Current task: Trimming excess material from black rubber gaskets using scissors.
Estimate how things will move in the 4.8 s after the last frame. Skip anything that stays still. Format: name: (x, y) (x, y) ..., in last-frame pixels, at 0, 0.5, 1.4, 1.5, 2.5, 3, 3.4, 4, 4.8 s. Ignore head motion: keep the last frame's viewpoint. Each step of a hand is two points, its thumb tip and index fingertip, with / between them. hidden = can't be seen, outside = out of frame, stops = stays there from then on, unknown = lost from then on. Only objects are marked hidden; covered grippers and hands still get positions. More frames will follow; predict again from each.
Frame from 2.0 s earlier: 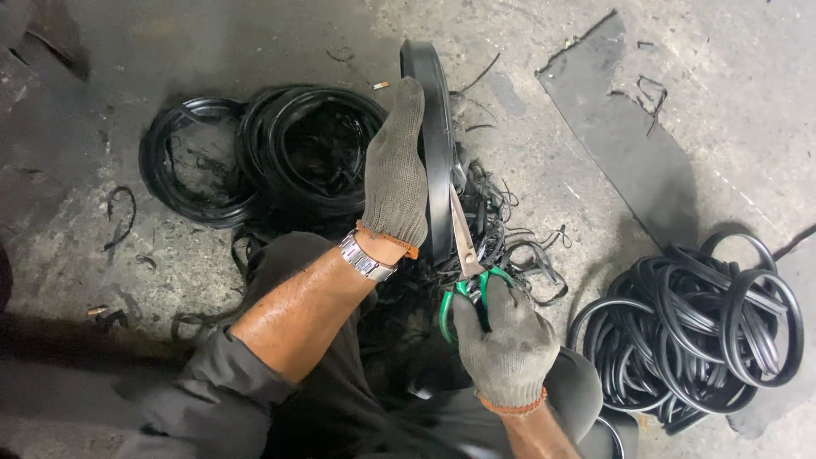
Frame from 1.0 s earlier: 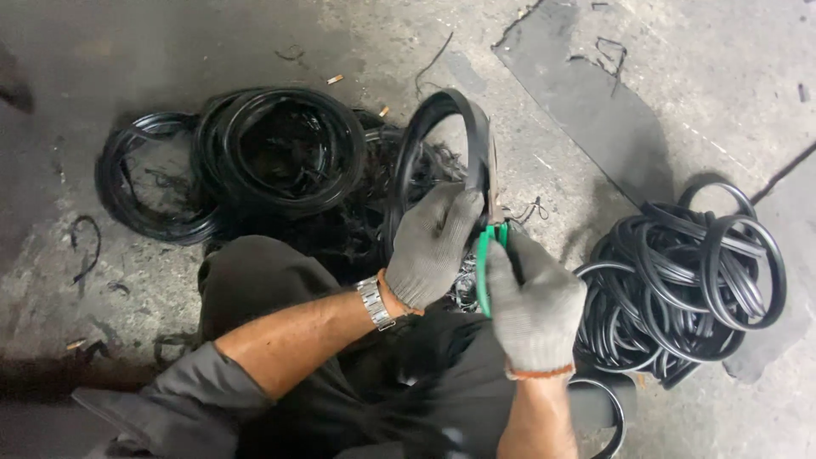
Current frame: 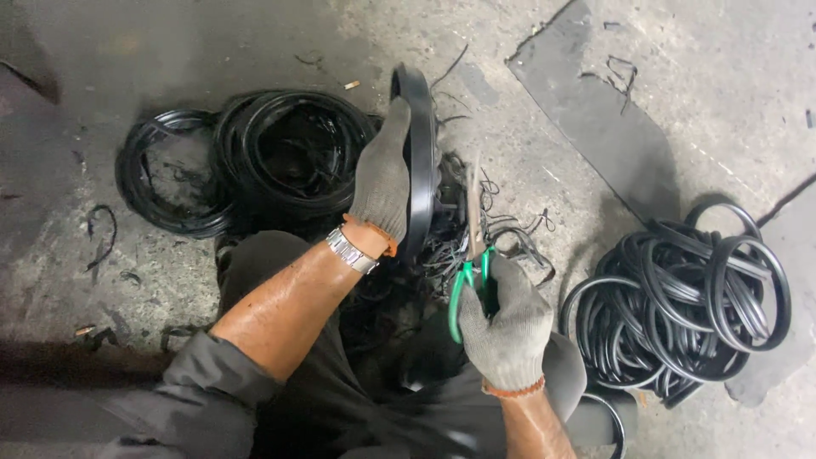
green-handled scissors: (477, 249) (435, 258) (467, 248) (489, 237) (459, 266) (435, 257) (436, 255) (445, 252) (515, 224)
black rubber gasket: (418, 166) (389, 141) (423, 160) (443, 180) (418, 168) (379, 132) (389, 134) (411, 147) (463, 190)
left hand: (402, 103)/(434, 129) (358, 73)/(396, 104) (438, 151)/(456, 153) (458, 178)/(466, 181) (405, 107)/(429, 117) (347, 67)/(388, 88) (360, 89)/(395, 105) (398, 119)/(428, 131) (488, 206)/(491, 212)
right hand: (465, 282)/(483, 257) (427, 288)/(456, 266) (459, 276)/(473, 264) (488, 263)/(496, 251) (457, 296)/(464, 274) (431, 290)/(453, 260) (427, 286)/(458, 267) (434, 280)/(462, 260) (516, 238)/(526, 233)

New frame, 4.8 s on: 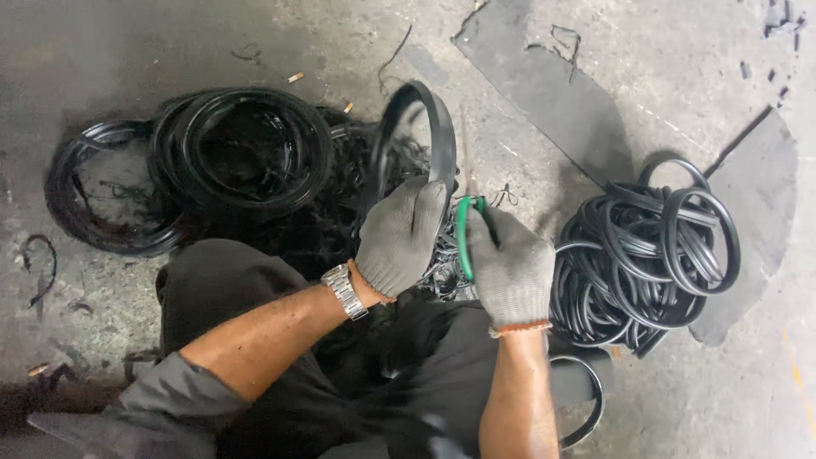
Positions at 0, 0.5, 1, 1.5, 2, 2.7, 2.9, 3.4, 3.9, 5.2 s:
green-handled scissors: (468, 201) (437, 224) (432, 231) (391, 245) (392, 243) (450, 231) (428, 235) (396, 246) (395, 241) (423, 215)
black rubber gasket: (411, 172) (415, 202) (354, 151) (321, 137) (332, 138) (386, 180) (375, 164) (332, 134) (337, 129) (386, 148)
left hand: (436, 186)/(442, 192) (398, 131)/(431, 156) (324, 77)/(362, 103) (274, 65)/(325, 81) (293, 78)/(358, 103) (373, 131)/(398, 134) (359, 107)/(392, 119) (292, 70)/(304, 60) (307, 79)/(326, 69) (392, 142)/(407, 144)
right hand: (470, 215)/(480, 209) (417, 263)/(430, 242) (431, 265)/(440, 238) (390, 279)/(408, 251) (389, 276)/(411, 257) (452, 255)/(459, 238) (430, 267)/(438, 248) (393, 280)/(412, 254) (391, 273)/(410, 254) (421, 242)/(434, 245)

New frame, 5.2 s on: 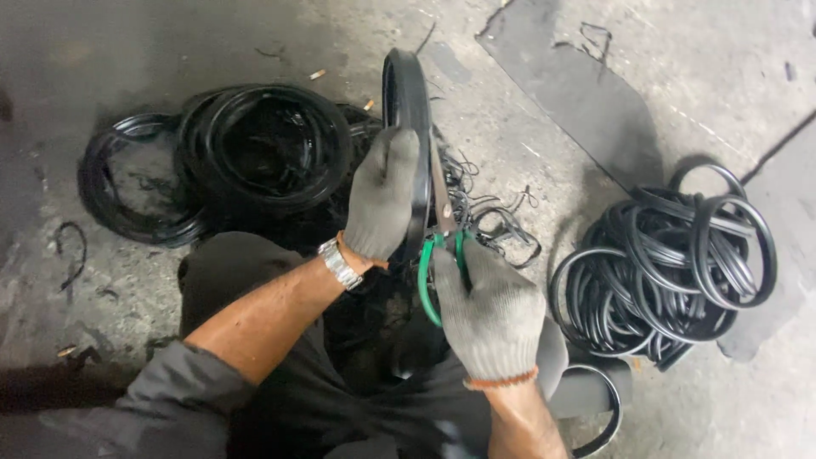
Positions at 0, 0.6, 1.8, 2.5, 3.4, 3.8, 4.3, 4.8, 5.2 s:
green-handled scissors: (445, 222) (512, 218) (638, 237) (739, 223) (582, 273) (476, 238) (432, 250) stops
black rubber gasket: (411, 153) (427, 198) (425, 175) (546, 187) (709, 189) stops
black rubber gasket: (277, 147) (277, 147) hidden hidden hidden (286, 160) (275, 158) (285, 147) (305, 144)
left hand: (416, 147)/(431, 149) (437, 163)/(456, 179) (421, 131)/(414, 141) (418, 177)/(388, 183) (408, 155)/(375, 154) (294, 191)/(282, 191) (298, 231)/(287, 213) (307, 208)/(305, 198) (253, 225)/(250, 224)
right hand: (443, 249)/(455, 252) (495, 233)/(509, 231) (622, 253)/(615, 243) (709, 234)/(741, 250) (563, 281)/(578, 278) (468, 271)/(496, 266) (434, 265)/(451, 266) stops

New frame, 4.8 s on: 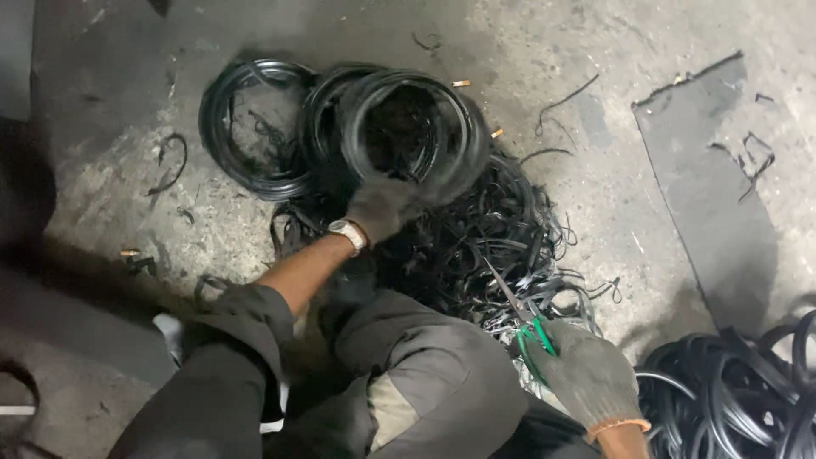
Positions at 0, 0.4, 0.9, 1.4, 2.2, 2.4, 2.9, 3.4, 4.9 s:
green-handled scissors: (525, 319) (523, 316) (518, 308) (529, 306) (614, 314) (664, 318) (622, 324) (689, 317) (563, 301)
black rubber gasket: hidden hidden (354, 247) (338, 226) (326, 198) stops
black rubber gasket with ragged edges: hidden hidden hidden hidden hidden hidden (481, 202) (546, 204) (688, 240)
left hand: (412, 208)/(414, 197) (346, 195)/(343, 192) (364, 218)/(341, 206) (341, 246)/(326, 232) (472, 216)/(459, 207) (517, 195)/(512, 184) (510, 182)/(518, 172) (558, 207)/(561, 175) (710, 243)/(658, 188)
right hand: (526, 339)/(539, 338) (523, 335)/(541, 337) (520, 329)/(538, 328) (528, 328)/(544, 319) (608, 342)/(617, 332) (648, 350)/(661, 334) (628, 361)/(640, 331) (680, 348)/(691, 327) (567, 316)/(572, 296)

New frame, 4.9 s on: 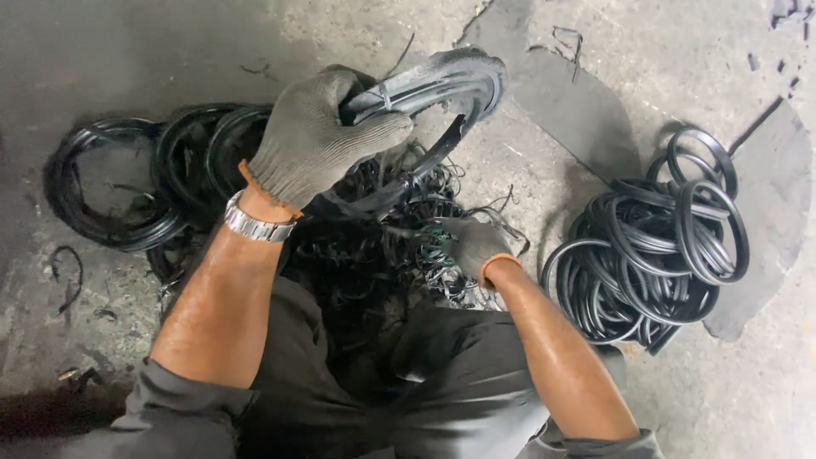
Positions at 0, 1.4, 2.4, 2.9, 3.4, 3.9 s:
green-handled scissors: (436, 237) (392, 231) stops
black rubber gasket with ragged edges: (408, 134) (405, 151) (436, 206) (406, 209) (407, 170) (398, 184)
strip of excess rubber: hidden hidden (533, 177) (573, 204) (558, 185) (528, 150)
left hand: (407, 128)/(375, 108) (400, 106)/(378, 159) (469, 167)/(450, 223) (426, 189)/(418, 221) (415, 123)/(426, 175) (414, 120)/(424, 186)
right hand: (444, 247)/(445, 230) (476, 205)/(495, 166) (573, 156)/(569, 147) (639, 176)/(637, 177) (428, 249)/(435, 223) (580, 143)/(560, 161)

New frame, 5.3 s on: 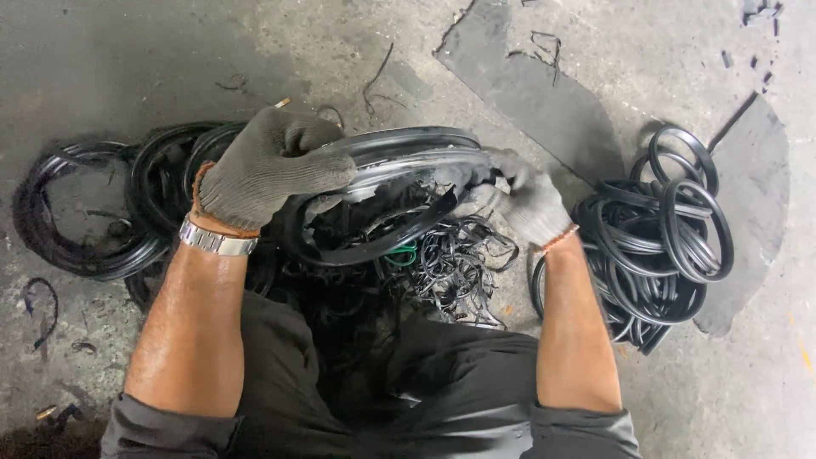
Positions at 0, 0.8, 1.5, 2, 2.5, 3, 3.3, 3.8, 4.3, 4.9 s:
black rubber gasket with ragged edges: (383, 194) (417, 214) (408, 172) (431, 169) (436, 163) (424, 162) (430, 167) (414, 165) (433, 184) (429, 208)
strip of excess rubber: (478, 179) (551, 110) (491, 216) (491, 216) (491, 216) (491, 216) hidden hidden hidden hidden
strip of excess rubber: hidden hidden hidden hidden hidden hidden (504, 140) (581, 186) hidden hidden
left hand: (350, 170)/(316, 177) (437, 211)/(409, 196) (384, 122)/(397, 146) (353, 123)/(381, 124) (391, 128)/(407, 168) (400, 116)/(396, 168) (362, 99)/(385, 148) (297, 83)/(340, 131) (389, 136)/(407, 178) (454, 195)/(437, 231)
right hand: (475, 192)/(479, 156) (601, 141)/(604, 137) (397, 238)/(391, 200) (366, 246)/(368, 230) (385, 217)/(399, 213) (425, 201)/(415, 197) (552, 153)/(537, 157) (569, 213)/(567, 205) (494, 202)/(506, 187) (484, 161)/(494, 157)

